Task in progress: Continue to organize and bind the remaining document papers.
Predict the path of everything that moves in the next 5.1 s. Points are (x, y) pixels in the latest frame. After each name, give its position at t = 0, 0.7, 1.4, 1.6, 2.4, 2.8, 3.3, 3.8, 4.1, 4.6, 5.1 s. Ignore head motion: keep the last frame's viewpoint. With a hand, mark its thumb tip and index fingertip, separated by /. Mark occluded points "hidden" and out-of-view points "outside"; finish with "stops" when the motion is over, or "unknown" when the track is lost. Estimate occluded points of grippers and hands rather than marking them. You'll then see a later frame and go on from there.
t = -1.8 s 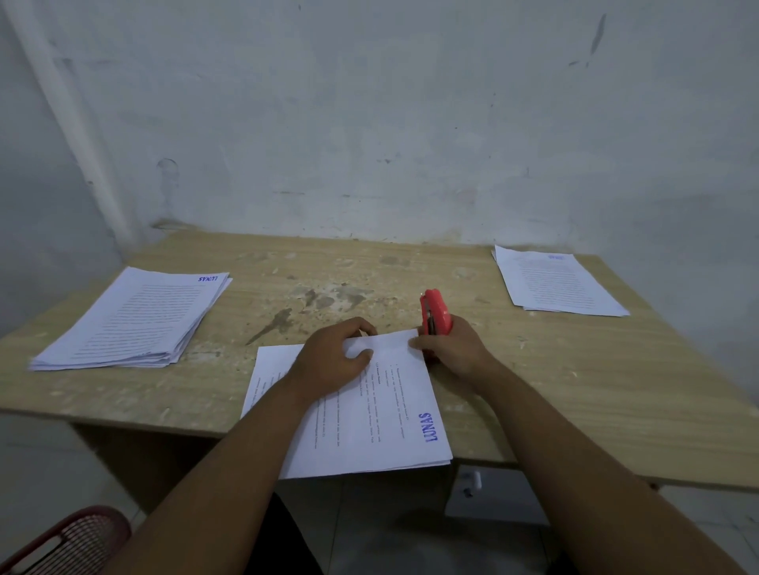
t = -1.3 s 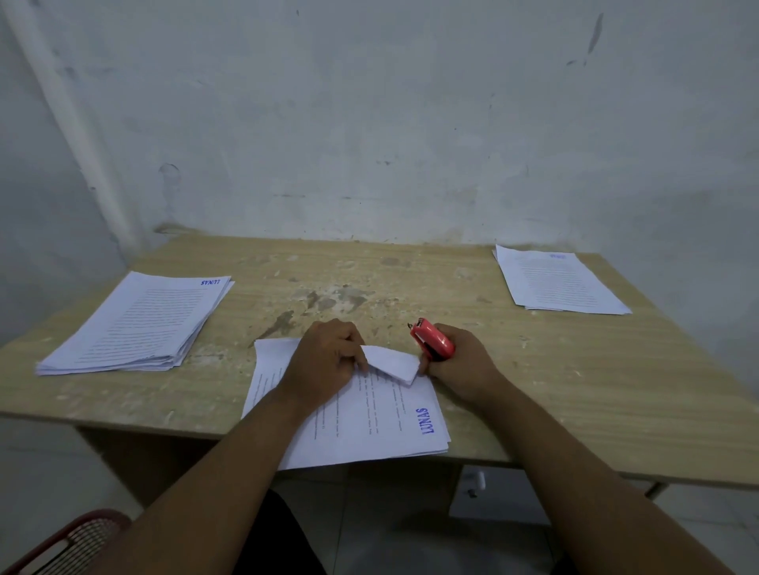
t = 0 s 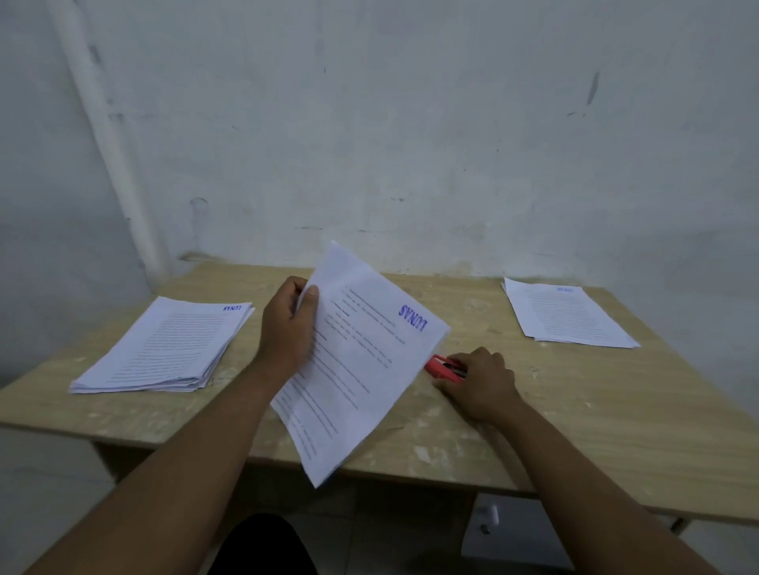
stamped document with sparse text: (353, 356) (266, 293) (171, 344) (174, 342) (168, 341) stops
stamped document with dense text: (566, 314) (566, 314) (566, 314) (566, 314) (566, 314) (566, 314) (550, 312) (563, 285) (504, 244) (366, 278) (356, 316)
left hand: (312, 288)/(315, 303) (208, 300)/(211, 309) (124, 350)/(105, 345) (127, 344)/(105, 334) (372, 344)/(373, 328) (478, 348)/(481, 334) (565, 346)/(547, 339) (551, 309)/(531, 303) (491, 227)/(478, 245) (331, 260)/(322, 246) (310, 287)/(310, 276)
right hand: (431, 380)/(448, 361) (296, 325)/(297, 292) (197, 354)/(213, 353) (200, 349)/(216, 355) (441, 336)/(421, 333) (556, 344)/(544, 334) (594, 333)/(620, 333) (622, 305)/(629, 287) (575, 285)/(589, 274) (418, 300)/(418, 272) (399, 303)/(395, 285)

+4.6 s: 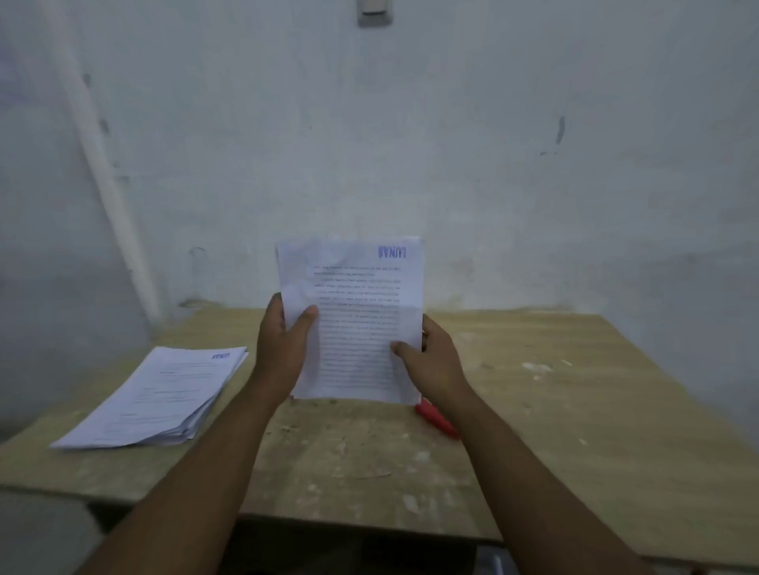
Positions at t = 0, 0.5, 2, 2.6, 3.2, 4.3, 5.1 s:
red stapler: (435, 417) (435, 417) (387, 378) (381, 388) (384, 390) (387, 383) (413, 391)
stamped document with dense text: (353, 320) (345, 358) (357, 488) stops
left hand: (311, 307)/(303, 294) (292, 335)/(293, 324) (365, 416)/(357, 424) (366, 416)/(365, 413) stops
right hand: (398, 343)/(397, 315) (379, 346)/(376, 329) (378, 388)/(385, 405) (372, 405)/(377, 406) (372, 408)/(378, 410) (379, 398)/(381, 409) (404, 385)/(413, 377)

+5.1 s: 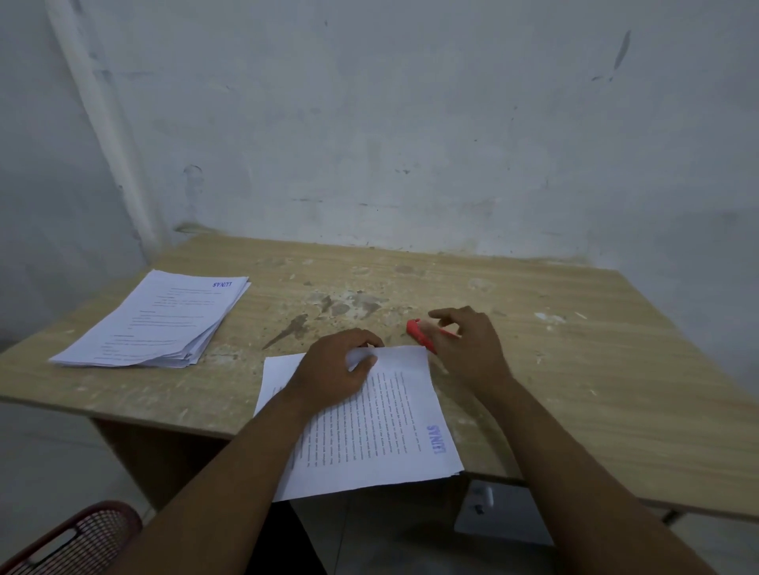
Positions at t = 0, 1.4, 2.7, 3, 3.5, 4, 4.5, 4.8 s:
stamped document with dense text: (362, 421) (356, 304) (189, 325) (187, 328) (187, 331) (187, 319) (186, 259) (199, 271)
thick stack of documents: (164, 327) (164, 327) (164, 327) (164, 327) (168, 328) (173, 320) (170, 258) (188, 268)
left hand: (373, 356)/(379, 351) (296, 240)/(304, 247) (127, 322)/(107, 316) (138, 316)/(109, 316) (153, 316)/(114, 319) (140, 307)/(120, 299) (117, 249)/(97, 229) (139, 272)/(125, 257)
right hand: (420, 325)/(428, 318) (390, 341)/(396, 322) (203, 333)/(218, 326) (202, 326)/(217, 321) (206, 332)/(217, 331) (211, 327)/(220, 324) (213, 238)/(212, 224) (223, 281)/(230, 262)

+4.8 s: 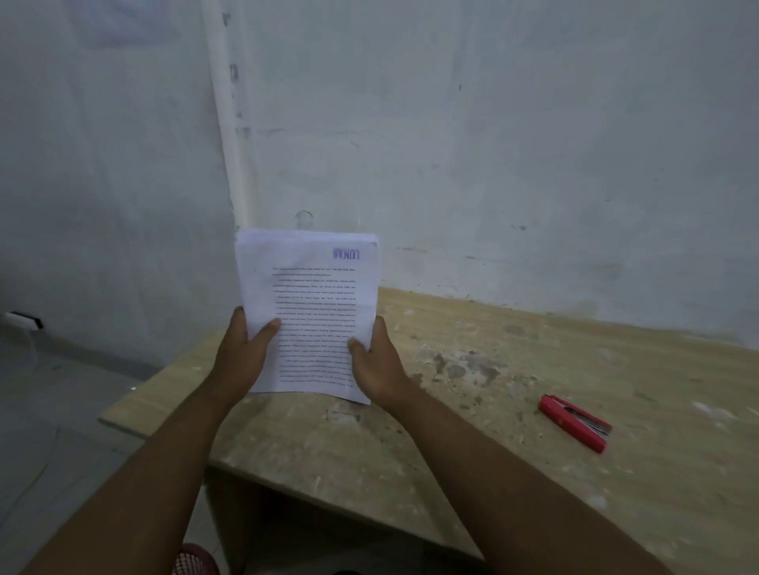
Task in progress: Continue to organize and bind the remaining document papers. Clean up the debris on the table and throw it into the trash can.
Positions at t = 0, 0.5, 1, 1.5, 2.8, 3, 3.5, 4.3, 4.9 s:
red stapler: (575, 422) (575, 422) (575, 422) (543, 400) (406, 385) stops
stamped document with dense text: (311, 315) (299, 333) (299, 366) (270, 350) stops
thick stack of documents: (311, 315) (300, 335) (300, 369) (269, 354) stops
left hand: (277, 320)/(264, 303) (258, 320)/(255, 322) (256, 357)/(241, 352) (388, 382)/(379, 364) (375, 390)/(369, 373) (436, 405)/(437, 389) (648, 461)/(650, 449) (639, 400)/(639, 399) (600, 394)/(634, 405)
right hand: (355, 336)/(360, 315) (336, 358)/(326, 348) (349, 378)/(362, 368) (541, 412)/(552, 390) (437, 395)/(439, 376) (523, 413)/(516, 402) (732, 470)/(732, 457) (731, 465)/(717, 462) (637, 437)/(630, 436)

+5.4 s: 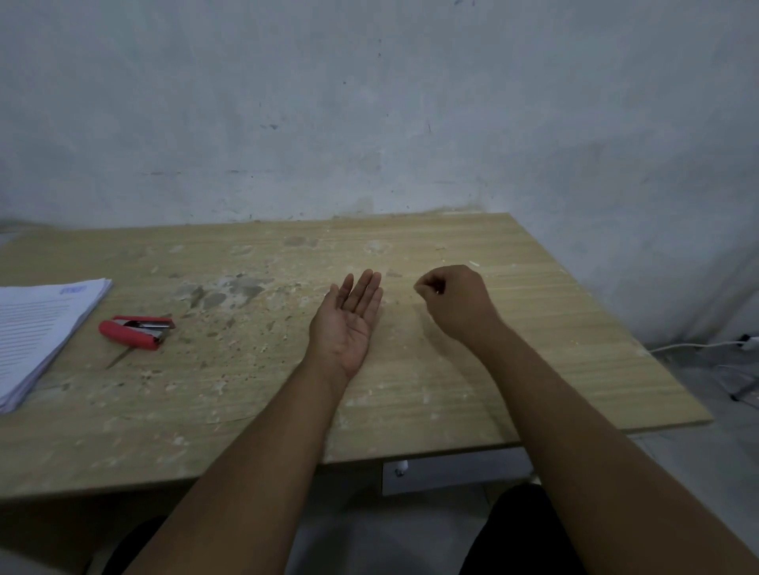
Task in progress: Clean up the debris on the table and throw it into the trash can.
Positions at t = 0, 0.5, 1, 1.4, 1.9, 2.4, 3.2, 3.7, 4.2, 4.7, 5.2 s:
right hand: (423, 286)/(419, 289) (430, 316)/(433, 311) (434, 309)/(435, 317) (377, 297)/(376, 301) (408, 303)/(405, 300) (431, 305)/(433, 311) (416, 305)/(413, 297) (408, 304)/(409, 308) (395, 304)/(414, 296) (415, 296)/(414, 288) (417, 305)/(420, 294)

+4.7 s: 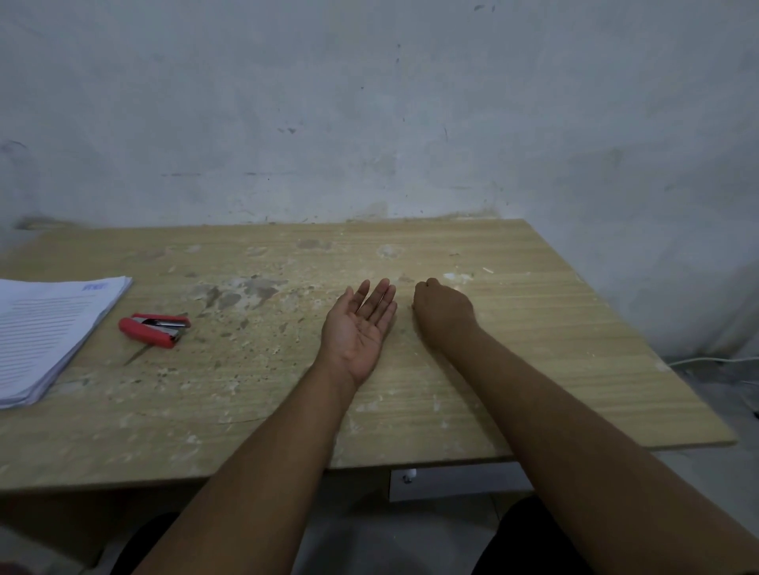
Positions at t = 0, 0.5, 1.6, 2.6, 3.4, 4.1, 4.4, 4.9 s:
right hand: (428, 302)/(427, 293) (429, 311)/(432, 299) (444, 322)/(458, 306) (405, 303)/(412, 305) (367, 322)/(358, 320) (438, 290)/(455, 273) (440, 295)/(445, 299) (455, 325)/(447, 330)

